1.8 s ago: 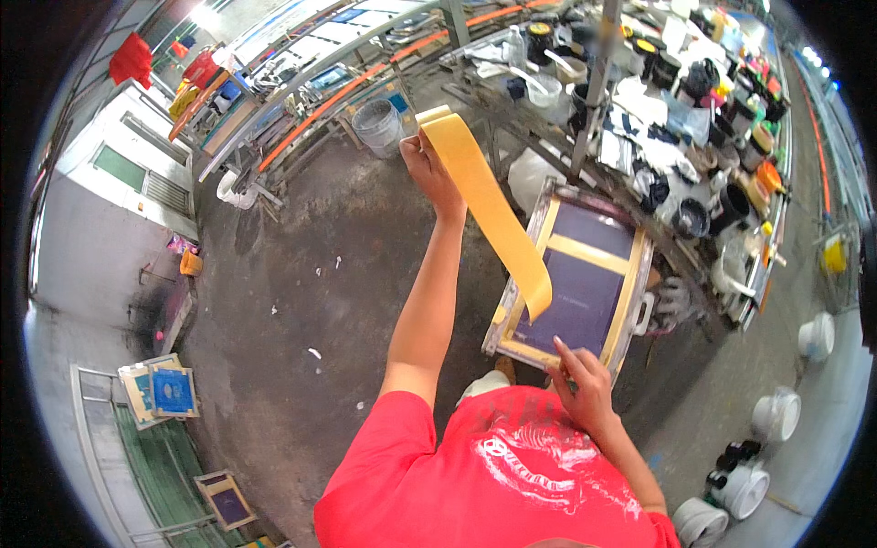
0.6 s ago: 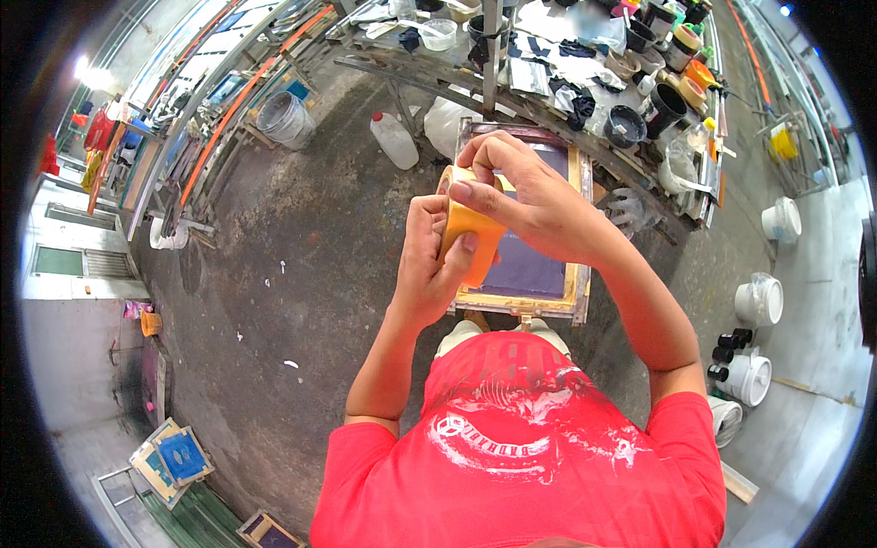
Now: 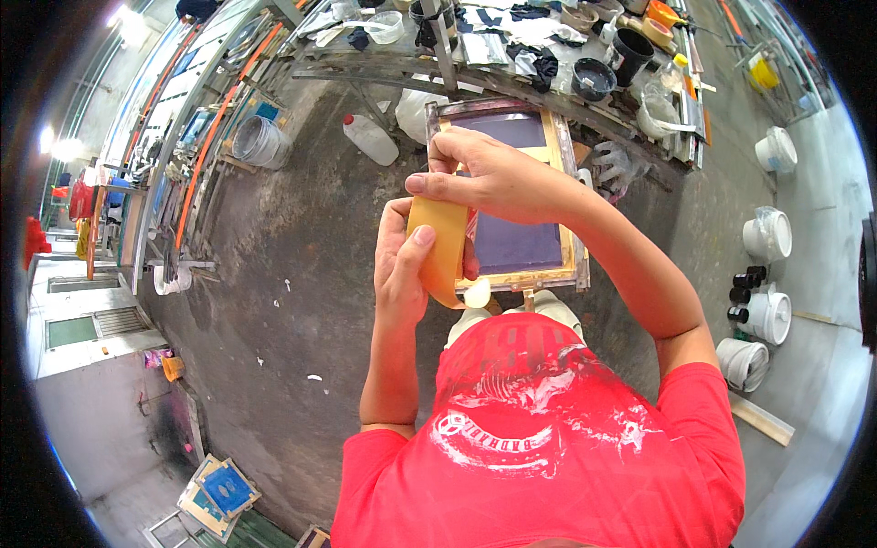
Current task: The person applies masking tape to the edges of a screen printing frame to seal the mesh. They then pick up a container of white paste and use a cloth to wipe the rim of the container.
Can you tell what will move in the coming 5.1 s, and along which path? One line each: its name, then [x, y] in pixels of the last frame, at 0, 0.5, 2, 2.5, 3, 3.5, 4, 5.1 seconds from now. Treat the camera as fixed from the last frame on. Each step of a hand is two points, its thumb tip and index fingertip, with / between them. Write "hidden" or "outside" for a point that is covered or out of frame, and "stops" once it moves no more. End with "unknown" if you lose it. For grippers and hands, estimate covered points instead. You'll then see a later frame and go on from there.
roll of tan masking tape: [440, 230] [446, 232] [423, 245] [389, 245] [390, 213] [454, 183] stops
strip of tan masking tape: hidden hidden [533, 217] [502, 227] [638, 171] [693, 244] [585, 260] [513, 248]
left hand: [425, 224]/[429, 205] [433, 225]/[436, 208] [423, 239]/[430, 238] [395, 229]/[396, 238] [365, 205]/[373, 209] [453, 203]/[456, 193] [566, 298]/[570, 266] [458, 264]/[458, 249]
right hand: [414, 187]/[455, 179] [420, 190]/[460, 181] [597, 195]/[596, 195] [618, 195]/[612, 195] [687, 226]/[685, 227] [711, 271]/[710, 261] [610, 256]/[598, 237] [572, 255]/[568, 242]

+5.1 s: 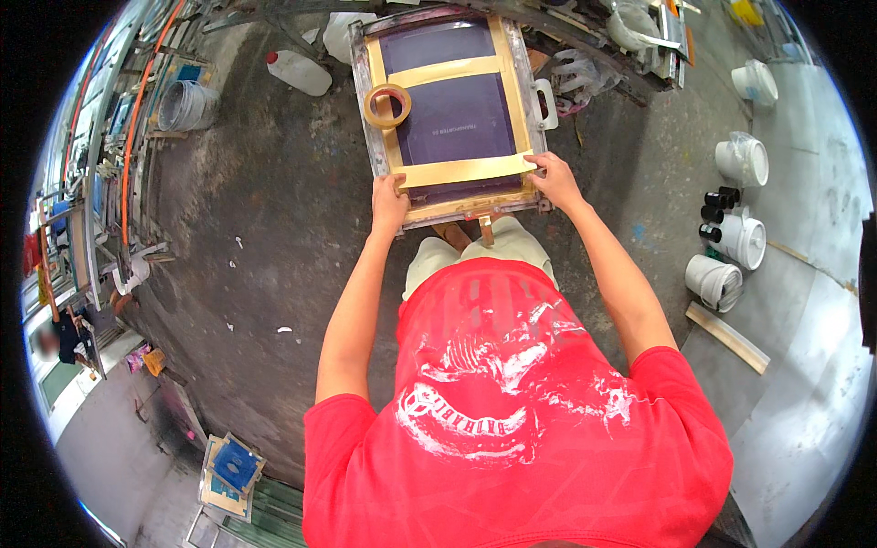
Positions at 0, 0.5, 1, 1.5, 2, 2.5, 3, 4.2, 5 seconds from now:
strip of tan masking tape: [463, 170] [458, 174] [410, 129] [429, 127] [466, 159] [461, 170] [466, 186] [466, 194] [467, 196]
left hand: [403, 193]/[401, 177] [416, 200]/[408, 173] [419, 186]/[387, 166] [447, 189]/[420, 168] [395, 200]/[398, 190] [392, 194]/[394, 184] [402, 206]/[404, 199] [402, 217]/[407, 211] [401, 217]/[405, 211]
right hand: [532, 174]/[527, 159] [515, 179]/[507, 173] [445, 127]/[435, 119] [476, 115]/[465, 107] [544, 138]/[534, 131] [537, 170]/[529, 163] [539, 189]/[528, 181] [541, 192]/[534, 187] [540, 192]/[536, 188]

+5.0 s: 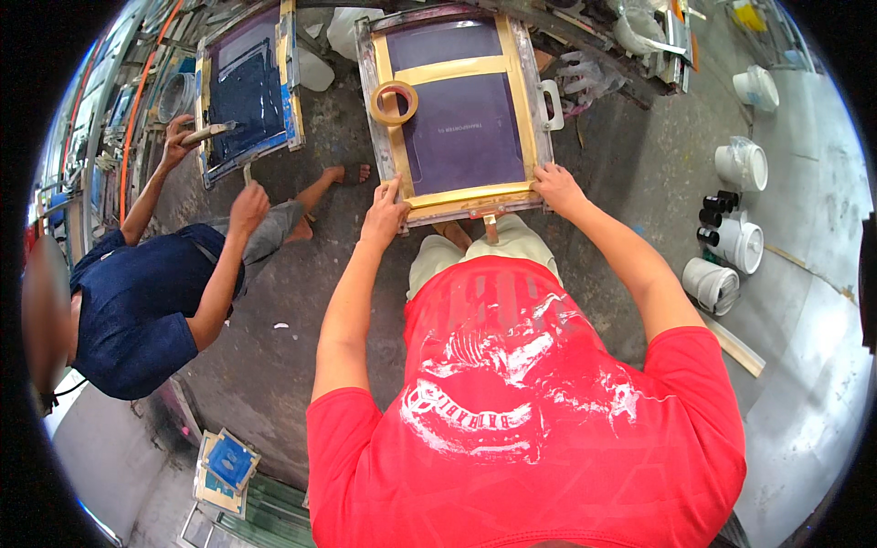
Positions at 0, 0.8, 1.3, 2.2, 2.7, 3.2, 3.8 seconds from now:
left hand: [403, 214]/[407, 208] [392, 214]/[379, 200] [401, 221]/[390, 210] [400, 216]/[385, 209] [407, 215]/[389, 202] [439, 220]/[426, 200] [430, 204]/[431, 201]
right hand: [543, 191]/[538, 188] [510, 182]/[514, 172] [427, 200]/[438, 183] [527, 184]/[519, 158] [527, 178]/[519, 169] [530, 198]/[526, 186] [488, 197]/[486, 193]

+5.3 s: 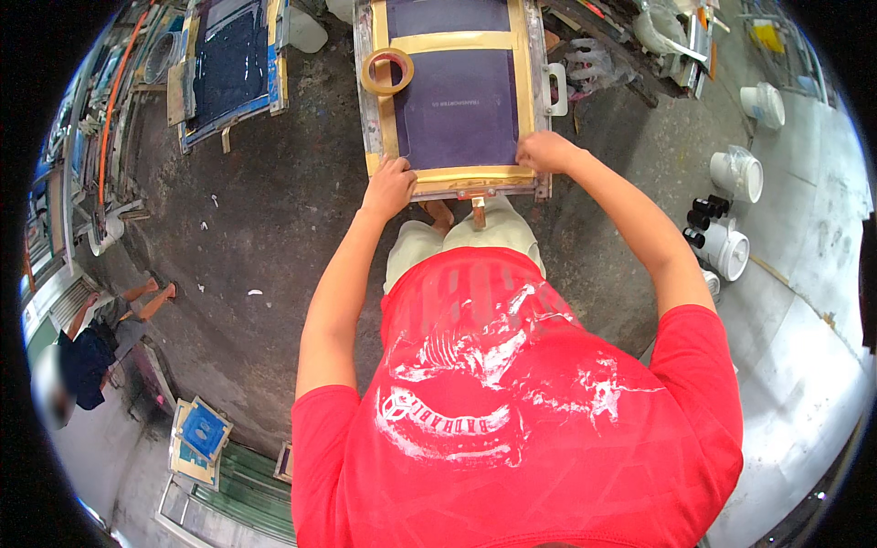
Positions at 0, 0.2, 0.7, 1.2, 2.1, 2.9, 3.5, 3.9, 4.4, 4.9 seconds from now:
strip of tan masking tape: [466, 174] [456, 173] [435, 177] [449, 175] [445, 178] [460, 180] stops
left hand: [413, 182]/[414, 174] [392, 178]/[378, 160] [377, 187]/[368, 185] [385, 186]/[366, 185] [434, 195]/[411, 162] [412, 206]/[405, 186] [408, 198]/[402, 174] [468, 194]/[473, 171] [413, 194]/[415, 182] [378, 184]/[362, 188]
right hand: [525, 165]/[527, 162] [506, 166]/[512, 158] [430, 179]/[437, 170] [399, 179]/[404, 167] [493, 177]/[481, 160] [521, 196]/[515, 175] [535, 191]/[539, 175] [483, 189]/[480, 174] [537, 189]/[529, 171] [537, 168]/[557, 156]

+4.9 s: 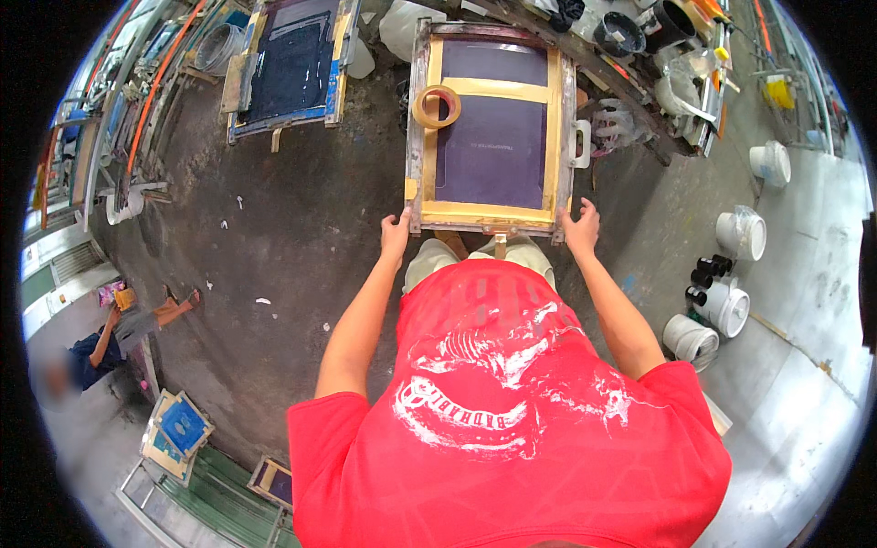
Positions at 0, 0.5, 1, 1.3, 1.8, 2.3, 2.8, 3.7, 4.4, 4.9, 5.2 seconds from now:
left hand: [411, 212]/[394, 215] [425, 205]/[403, 213] [425, 205]/[400, 210] [426, 205]/[401, 206] [432, 234]/[403, 209] [425, 236]/[397, 207] [435, 232]/[401, 200] [435, 237]/[405, 211] [431, 209]/[407, 196] stops
right hand: [558, 214]/[577, 204] [549, 212]/[563, 208] [539, 212]/[563, 211] [543, 212]/[569, 205] [458, 235]/[476, 219] [429, 238]/[428, 222] [521, 242]/[529, 220] [443, 246]/[440, 218] [556, 220]/[577, 206] [546, 214]/[570, 206] [546, 216]/[569, 206]

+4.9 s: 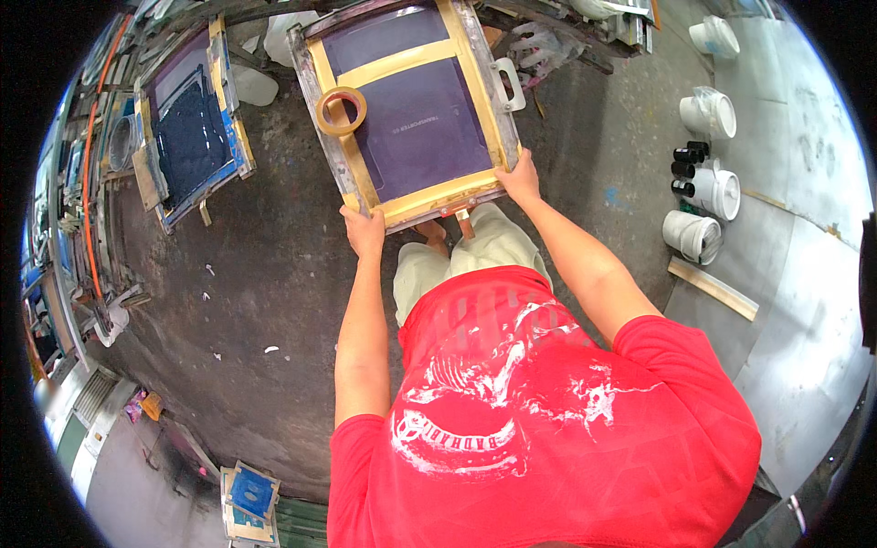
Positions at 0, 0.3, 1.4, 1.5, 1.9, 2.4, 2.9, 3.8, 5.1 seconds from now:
left hand: [375, 213]/[349, 208] [375, 210]/[347, 208] [386, 228]/[369, 221] [392, 235]/[369, 224] [391, 237]/[364, 230] [396, 239]/[366, 228] [387, 217]/[369, 216] [385, 207]/[362, 210] [383, 212]/[378, 220]
right hand: [497, 167]/[520, 150] [499, 169]/[519, 151] [485, 184]/[489, 160] [462, 205]/[465, 179] [385, 244]/[386, 216] [485, 207]/[493, 178] [415, 235]/[412, 204] [484, 211]/[488, 173] [497, 167]/[515, 159]

